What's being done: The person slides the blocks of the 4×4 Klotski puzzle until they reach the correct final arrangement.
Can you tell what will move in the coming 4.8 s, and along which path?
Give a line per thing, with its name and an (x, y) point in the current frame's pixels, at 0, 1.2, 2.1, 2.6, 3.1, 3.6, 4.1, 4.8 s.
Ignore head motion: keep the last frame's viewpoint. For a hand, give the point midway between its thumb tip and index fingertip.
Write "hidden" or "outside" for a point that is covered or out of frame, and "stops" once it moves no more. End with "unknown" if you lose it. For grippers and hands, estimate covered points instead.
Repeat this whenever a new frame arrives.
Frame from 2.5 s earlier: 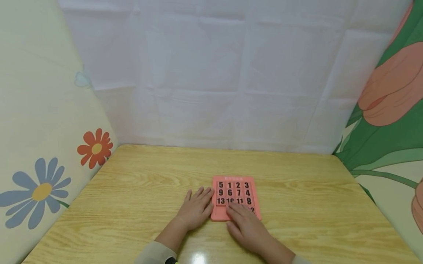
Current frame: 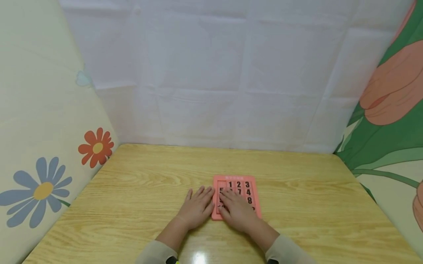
right hand: (205, 198) (221, 191) (224, 190) (220, 190) (218, 191) (223, 193) (229, 197) (230, 194)

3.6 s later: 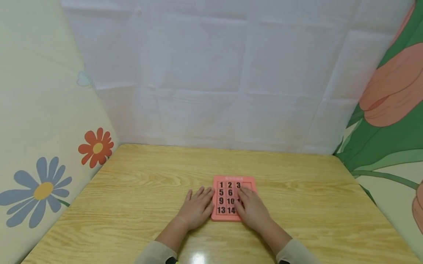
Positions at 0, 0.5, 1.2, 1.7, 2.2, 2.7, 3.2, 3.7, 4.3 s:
right hand: (222, 193) (228, 197) (229, 195) (229, 191) (229, 189) (231, 196) (234, 204) (234, 204) (234, 200)

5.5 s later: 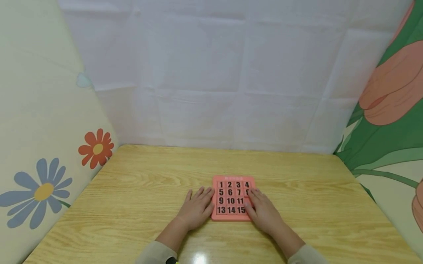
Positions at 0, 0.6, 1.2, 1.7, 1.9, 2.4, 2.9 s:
pink number 12 tile: (251, 210) (251, 210) (251, 210) (250, 207) (249, 205) (249, 203) (249, 201)
right hand: (232, 195) (236, 205) (235, 216) (235, 213) (234, 211) (233, 208) (233, 206)

